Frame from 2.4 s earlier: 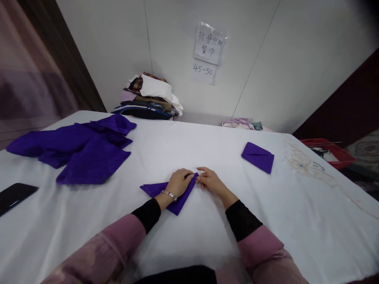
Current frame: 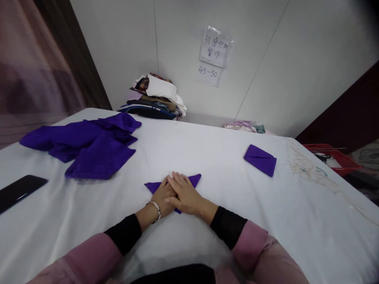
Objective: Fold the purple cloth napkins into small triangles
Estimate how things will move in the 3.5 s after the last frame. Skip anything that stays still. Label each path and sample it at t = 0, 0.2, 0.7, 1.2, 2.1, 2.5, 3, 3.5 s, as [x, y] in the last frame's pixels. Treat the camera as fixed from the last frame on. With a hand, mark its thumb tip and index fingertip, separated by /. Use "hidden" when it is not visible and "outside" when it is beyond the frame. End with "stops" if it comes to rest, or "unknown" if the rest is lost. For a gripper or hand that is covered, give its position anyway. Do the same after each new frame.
purple triangular folded napkin: [176, 189] [176, 190] [174, 193] [174, 193] [180, 183] [182, 182] [188, 182] [196, 174]
left hand: [181, 197]/[189, 183] [183, 194]/[187, 179] [165, 194]/[164, 178] [153, 204]/[165, 187] [171, 180]/[174, 177] [174, 178]/[176, 173] [179, 173]/[179, 170] [181, 163]/[189, 169]
right hand: [164, 202]/[168, 177] [175, 193]/[179, 173] unknown

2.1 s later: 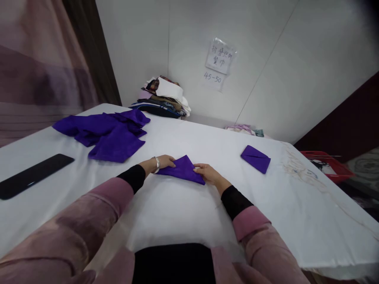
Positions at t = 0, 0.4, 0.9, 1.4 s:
purple triangular folded napkin: [183, 170] [184, 170] [190, 170] [197, 163]
left hand: [176, 167]/[178, 165] [178, 166]/[180, 163] [183, 162]/[183, 160] [185, 153]/[192, 159]
right hand: [193, 171]/[190, 167] [193, 170]/[189, 167] [192, 167]/[192, 157] [201, 161]/[203, 154]

